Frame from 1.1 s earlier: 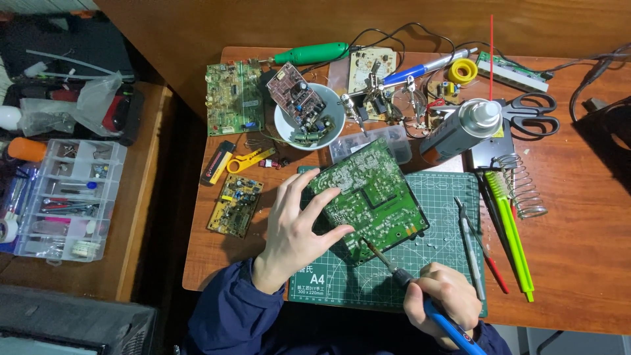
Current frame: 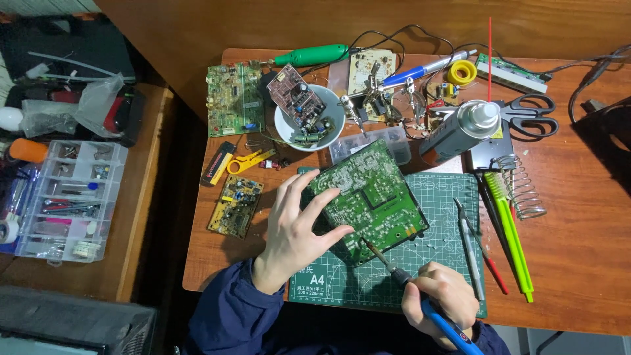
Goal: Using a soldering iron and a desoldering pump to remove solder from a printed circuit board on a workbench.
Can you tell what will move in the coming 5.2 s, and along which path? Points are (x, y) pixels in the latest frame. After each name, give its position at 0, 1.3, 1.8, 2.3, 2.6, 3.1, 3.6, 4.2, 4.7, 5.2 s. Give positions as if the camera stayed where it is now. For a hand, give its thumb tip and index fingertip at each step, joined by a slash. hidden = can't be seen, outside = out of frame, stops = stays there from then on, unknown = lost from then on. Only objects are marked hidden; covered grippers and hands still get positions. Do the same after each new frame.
blue-handled soldering iron: (414, 290) (457, 303) (461, 307) (436, 300) (419, 292) stops
right hand: (407, 280)/(410, 287) (463, 296)/(458, 302) (464, 297)/(464, 310) (442, 295)/(438, 302) (419, 286)/(417, 289) (414, 284)/(413, 290) stops

